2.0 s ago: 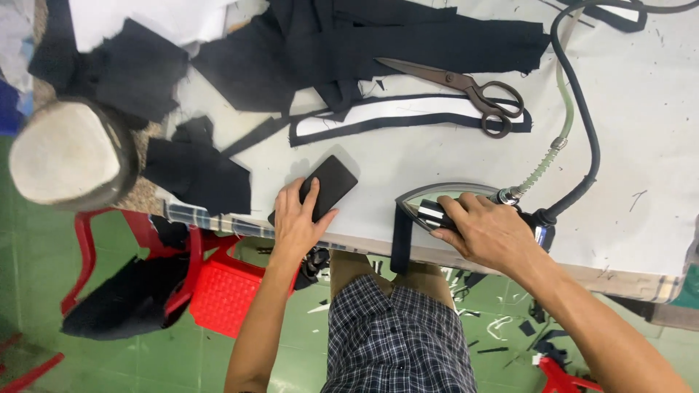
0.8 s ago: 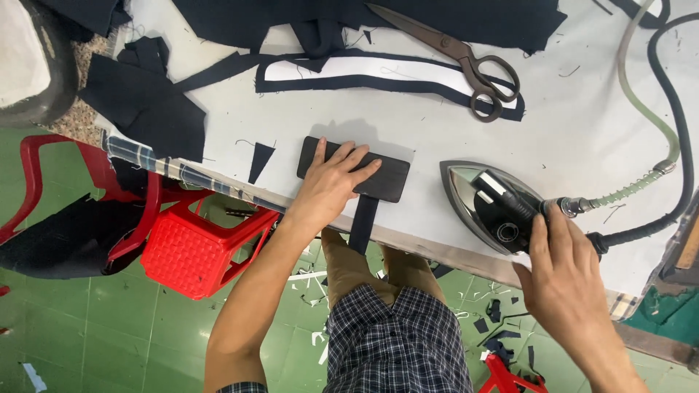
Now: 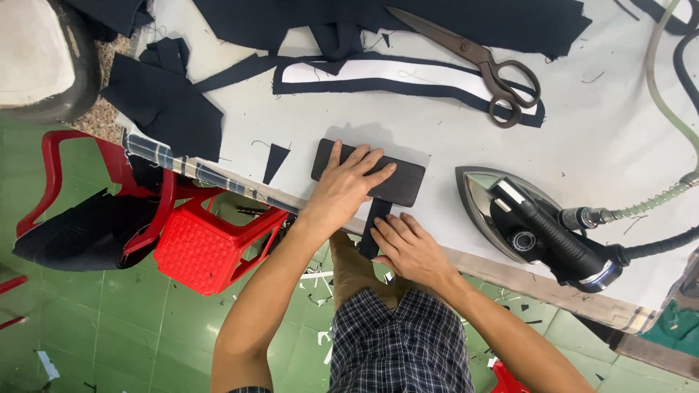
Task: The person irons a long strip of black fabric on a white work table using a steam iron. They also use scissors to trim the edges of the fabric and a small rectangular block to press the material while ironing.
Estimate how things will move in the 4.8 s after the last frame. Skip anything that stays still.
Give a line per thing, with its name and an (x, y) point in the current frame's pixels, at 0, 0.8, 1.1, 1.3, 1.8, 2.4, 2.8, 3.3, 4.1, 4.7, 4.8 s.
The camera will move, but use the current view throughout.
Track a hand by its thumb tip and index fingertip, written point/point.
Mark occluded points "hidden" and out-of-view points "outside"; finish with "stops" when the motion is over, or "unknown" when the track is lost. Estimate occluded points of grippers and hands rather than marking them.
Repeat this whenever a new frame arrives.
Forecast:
dark rectangular pressing block: (368, 172) (294, 114) stops
short black fabric strip: (375, 226) (379, 217) (378, 220) (369, 236) (358, 228) (340, 201) (329, 199) stops
left hand: (366, 197)/(392, 169) (365, 242)/(353, 246) (385, 251)/(379, 254) (368, 268)/(356, 273) (346, 251)/(343, 247) (317, 219)/(323, 191) (377, 216)/(376, 191) stops
right hand: (372, 257)/(372, 230) (377, 253)/(375, 230) (407, 212)/(407, 196) (415, 200)/(395, 204) (390, 212)/(384, 210) (382, 201)/(384, 200) (383, 197)/(387, 192) (387, 196)/(388, 192) (393, 213)/(386, 198) (396, 217)/(385, 193) (398, 217)/(385, 192)

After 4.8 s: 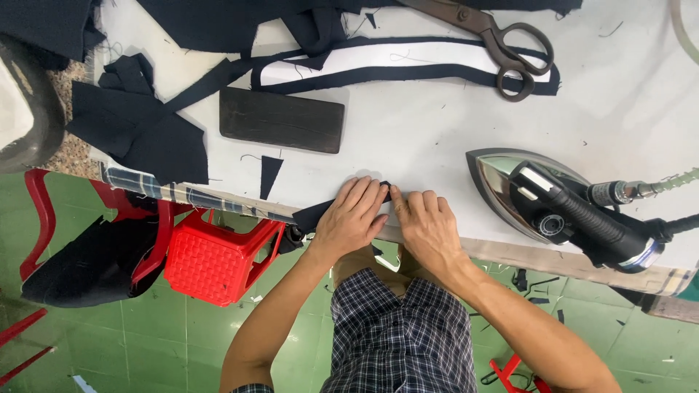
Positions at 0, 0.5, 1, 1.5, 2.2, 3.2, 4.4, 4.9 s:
steam iron: (558, 207) (558, 207) (530, 212) (451, 230) (446, 224) (445, 229) (444, 236) (444, 235)
dark rectangular pressing block: (282, 120) (282, 120) (282, 120) (282, 120) (282, 120) (247, 154) stops
short black fabric strip: (339, 206) (335, 222) (330, 224) (316, 224) (336, 222) (325, 278) stops
left hand: (387, 214)/(388, 186) (385, 215)/(383, 190) (386, 213)/(385, 189) (387, 212)/(388, 185) (363, 231)/(344, 188) (267, 173)/(238, 141) stops
right hand: (411, 213)/(394, 189) (595, 257)/(610, 235) (522, 221)/(528, 171) (424, 235)/(447, 203) (418, 226)/(442, 209) (417, 227)/(441, 209) (423, 238)/(444, 213) (421, 237)/(444, 213)

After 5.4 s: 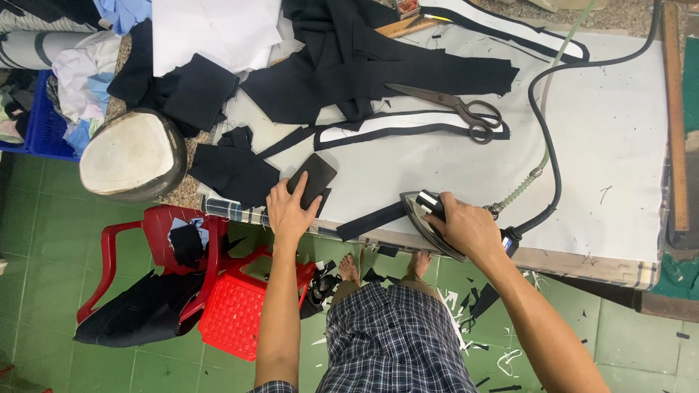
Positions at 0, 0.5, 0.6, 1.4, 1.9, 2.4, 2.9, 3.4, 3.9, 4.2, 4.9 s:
steam iron: (448, 224) (448, 225) (448, 225) (449, 228) (540, 237) (572, 196) stops
dark rectangular pressing block: (307, 183) (306, 184) (306, 184) (371, 189) (396, 200) (395, 199) (397, 198) (395, 198) (393, 200) (394, 200) (377, 159)
left hand: (319, 196)/(305, 174) (319, 196)/(305, 174) (318, 197)/(305, 174) (379, 207)/(386, 179) (389, 219)/(415, 187) (386, 220)/(414, 187) (401, 225)/(412, 189) (399, 225)/(410, 186) (392, 226)/(408, 190) (392, 223)/(409, 189) (385, 244)/(382, 220)
right hand: (429, 223)/(445, 208) (428, 223)/(444, 208) (426, 222)/(443, 206) (429, 225)/(445, 215) (537, 215)/(562, 215) (565, 217)/(612, 193) (418, 226)/(422, 199) (418, 226)/(417, 201) (452, 214)/(459, 202) (458, 216)/(465, 205) (456, 209)/(459, 199)

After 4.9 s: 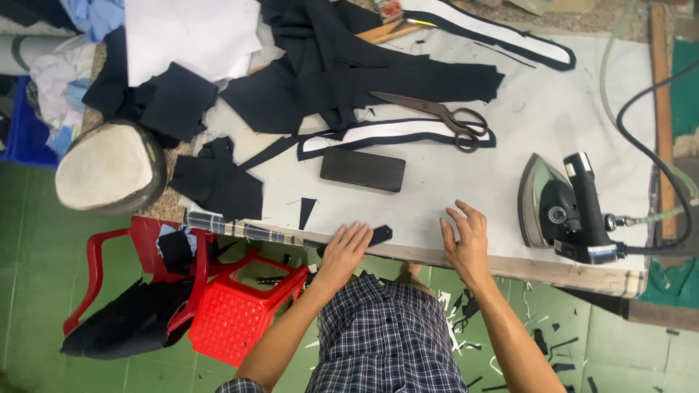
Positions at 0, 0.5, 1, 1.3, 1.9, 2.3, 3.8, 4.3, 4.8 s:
short black fabric strip: (360, 239) (350, 266) (285, 249) (269, 235) (283, 223) (220, 189) hidden (220, 182) (220, 182)
long black collar band with white interfacing: (396, 130) (396, 130) (396, 130) (396, 130) (396, 130) (396, 130) (385, 110) (430, 100) (456, 130)
black fabric scrap with long tail: (218, 187) (218, 187) (218, 187) (231, 187) (296, 169) (310, 170) (202, 169) (253, 271) hidden
left hand: (373, 255)/(369, 230) (371, 255)/(377, 250) (263, 225)/(264, 224) (201, 194)/(189, 202) (295, 207)/(305, 181) (224, 186)/(215, 181) (184, 179)/(205, 200) (249, 285)/(252, 296) (356, 198)/(351, 169)
right hand: (443, 220)/(446, 210) (388, 231)/(378, 217) (324, 213)/(326, 217) (314, 203)/(312, 205) (321, 205)/(324, 204) (336, 199)/(338, 175) (425, 117)/(417, 82) (453, 117)/(443, 73) (463, 148)/(474, 117)

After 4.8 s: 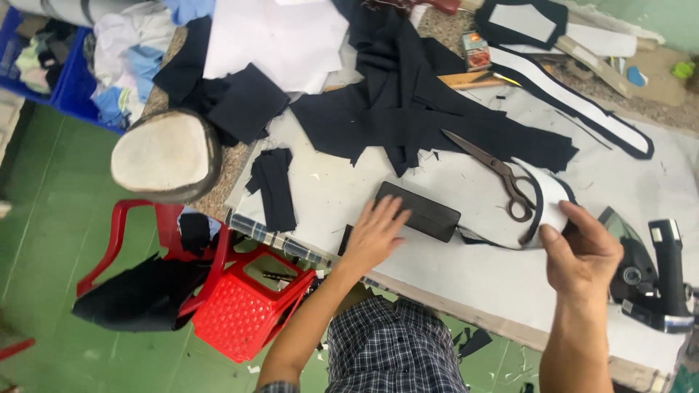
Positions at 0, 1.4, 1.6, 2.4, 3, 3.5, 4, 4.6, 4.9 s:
dark rectangular pressing block: (417, 212) (307, 156) stops
long black collar band with white interfacing: (541, 213) (411, 228) (413, 230) (395, 233) (396, 232) (395, 232) stops
left hand: (404, 239)/(408, 211) (348, 331)/(348, 301) (374, 263)/(376, 233) (392, 250)/(382, 219) (461, 294)/(451, 265) (456, 287)/(448, 261) (472, 294)/(471, 274) (466, 280)/(486, 265) (478, 294)/(479, 269)
right hand: (546, 233)/(565, 206) (478, 261)/(490, 239) (450, 287)/(455, 259) (498, 283)/(507, 262) (463, 291)/(459, 266) (462, 298)/(455, 271) (481, 279)/(485, 259) (480, 295)/(477, 280) (589, 295)/(627, 296)

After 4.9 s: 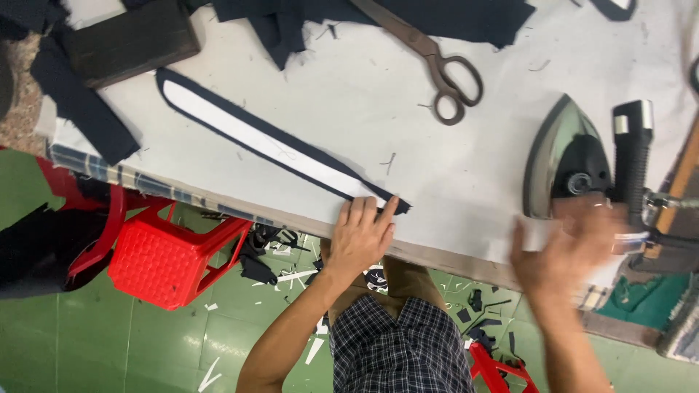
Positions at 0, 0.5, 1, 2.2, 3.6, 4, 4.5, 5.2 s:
steam iron: (584, 169) (590, 174) (506, 219) (546, 184) (584, 160) (577, 168) (518, 214) (518, 225)
long black collar band with white interfacing: (278, 151) (280, 151) (280, 149) (331, 174) (335, 176) (330, 174) (328, 174) (325, 174)
left hand: (395, 224)/(394, 193) (395, 229)/(395, 203) (400, 235)/(394, 203) (458, 256)/(441, 218) (444, 230)/(450, 216) (451, 243)/(446, 217) (453, 242)/(448, 220) (427, 214)/(433, 193)
right hand: (521, 214)/(566, 212) (609, 151)/(615, 154) (508, 216)/(529, 174) (524, 171)/(558, 146) (507, 222)/(501, 208) (584, 166)/(584, 115) (504, 224)/(517, 189) (501, 247)/(510, 217)

